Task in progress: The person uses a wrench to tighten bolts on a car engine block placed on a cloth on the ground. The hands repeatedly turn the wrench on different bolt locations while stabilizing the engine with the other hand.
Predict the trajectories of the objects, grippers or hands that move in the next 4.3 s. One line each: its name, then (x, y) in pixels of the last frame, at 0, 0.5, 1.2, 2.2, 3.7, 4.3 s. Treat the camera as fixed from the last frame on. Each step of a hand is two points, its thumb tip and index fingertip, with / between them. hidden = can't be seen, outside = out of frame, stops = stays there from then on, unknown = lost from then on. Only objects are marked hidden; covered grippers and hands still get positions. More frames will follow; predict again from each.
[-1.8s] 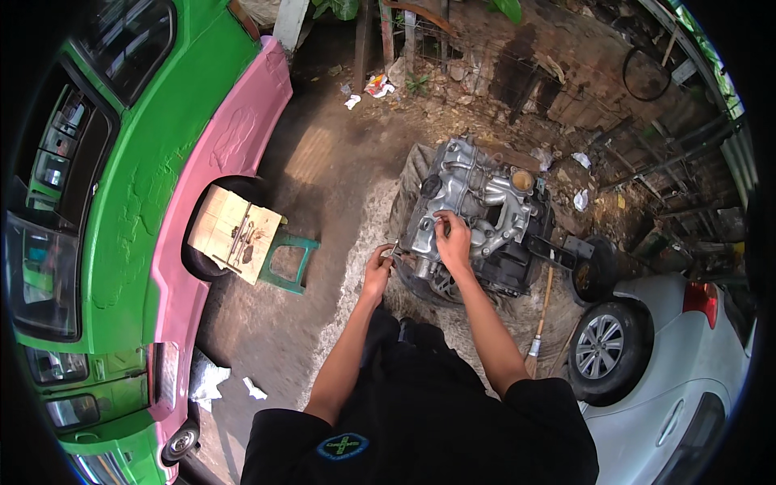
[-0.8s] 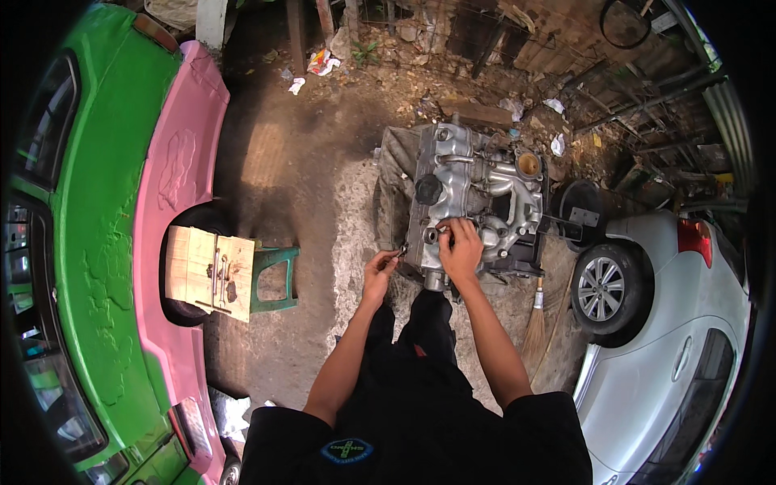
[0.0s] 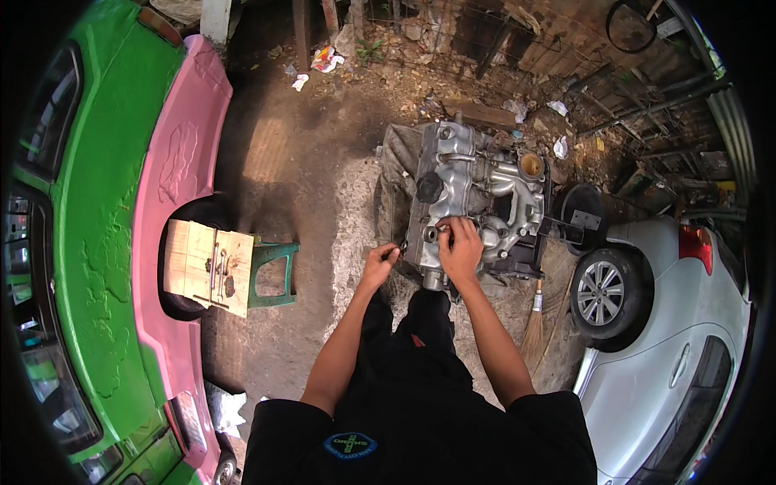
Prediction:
left hand: (401, 250)/(402, 253) (403, 247)/(401, 253) (395, 242)/(392, 256) (400, 243)/(396, 247) (389, 257)/(391, 253) (388, 259)/(389, 260)

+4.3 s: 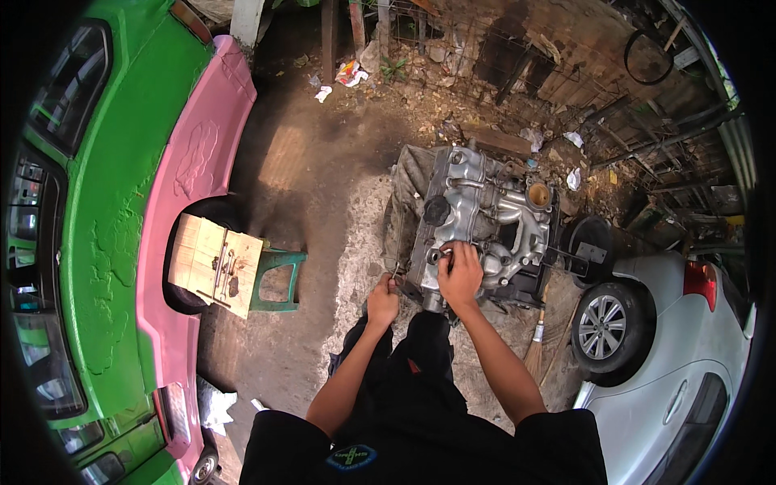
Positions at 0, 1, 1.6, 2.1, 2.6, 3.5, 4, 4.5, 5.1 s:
small metal wrench: (393, 278) (397, 265) (398, 260) (397, 261) (403, 277) (396, 266) (397, 262) (399, 262) (413, 309)
left hand: (392, 277)/(393, 278) (395, 266)/(403, 262) (390, 263)/(402, 258) (388, 262)/(405, 256) (402, 279)/(404, 273) (404, 262)/(398, 270) (408, 266)/(406, 262) (408, 269)/(404, 265) (413, 288)/(415, 311)

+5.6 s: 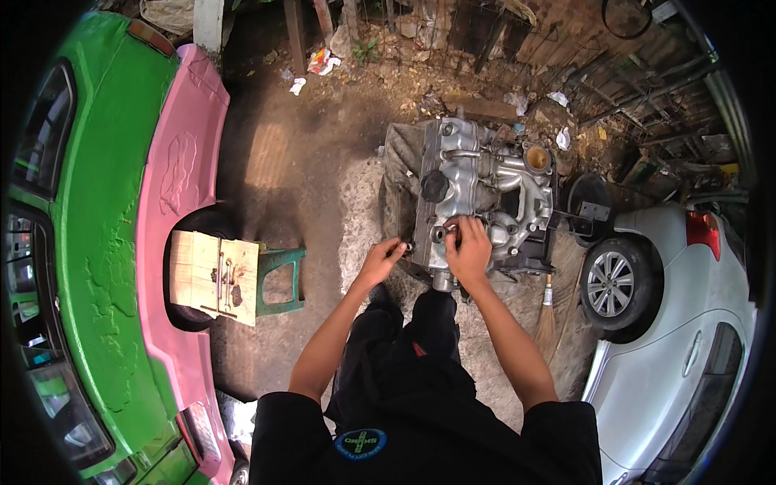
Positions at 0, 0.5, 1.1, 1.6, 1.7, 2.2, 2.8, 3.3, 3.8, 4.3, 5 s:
left hand: (405, 245)/(398, 254) (409, 243)/(406, 239) (404, 245)/(407, 266) (409, 242)/(401, 247) (410, 242)/(405, 241) (413, 240)/(405, 254) (400, 243)/(395, 257) (408, 249)/(402, 241) (403, 254)/(402, 244) (407, 249)/(407, 236) (396, 240)/(397, 264)

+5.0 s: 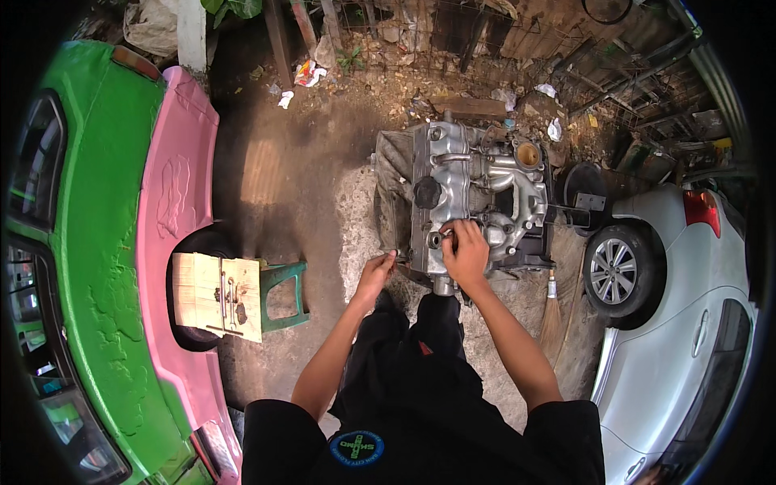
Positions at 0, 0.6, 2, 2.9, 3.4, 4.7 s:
small metal wrench: (390, 264) (400, 247) (400, 246) (383, 252) (400, 247) (402, 252)
left hand: (394, 248)/(396, 271) (408, 253)/(400, 247) (407, 256)/(404, 247) (389, 244)/(384, 261) (405, 253)/(401, 247) (405, 256)/(401, 249)

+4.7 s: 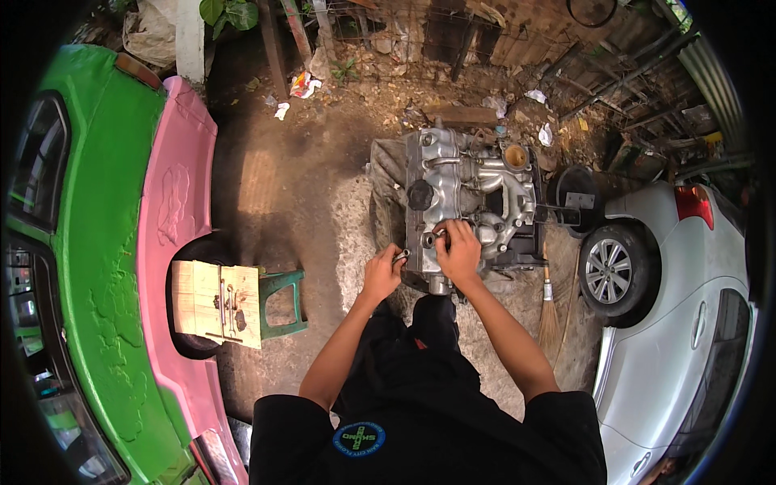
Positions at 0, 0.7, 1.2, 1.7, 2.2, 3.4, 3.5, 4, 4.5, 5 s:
left hand: (401, 260)/(397, 253) (400, 255)/(395, 249) (396, 250)/(396, 249) (400, 250)/(399, 243) (405, 255)/(399, 261) (400, 252)/(399, 243) (400, 252)/(399, 244) (398, 261)/(398, 279) (393, 257)/(392, 253) (399, 250)/(398, 240)

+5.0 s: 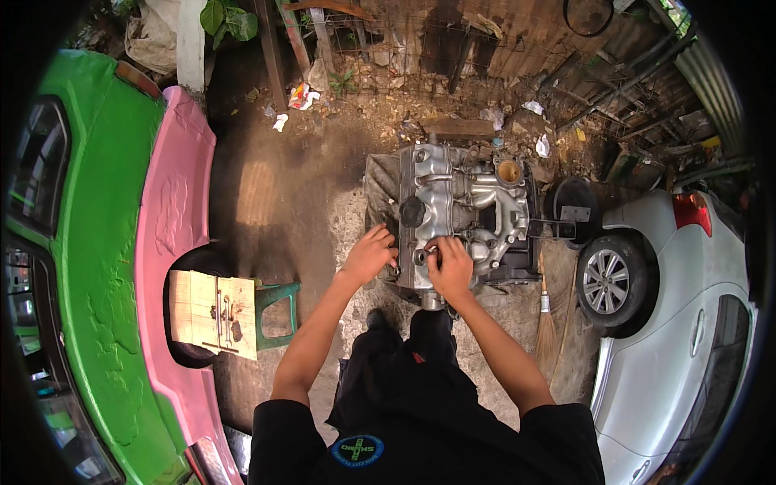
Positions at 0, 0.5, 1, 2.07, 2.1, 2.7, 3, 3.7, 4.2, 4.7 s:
small metal wrench: (390, 258) (390, 275) (368, 268) (392, 261) (391, 257) (379, 285) (376, 275) (391, 257) (395, 277) (383, 270)
left hand: (393, 266)/(392, 255) (396, 274)/(388, 287) (378, 261)/(376, 275) (392, 266)/(393, 256) (392, 265)/(393, 255) (379, 272)/(380, 294) (385, 274)/(379, 281) (395, 267)/(393, 258) (396, 274)/(397, 296) (384, 271)/(384, 272)

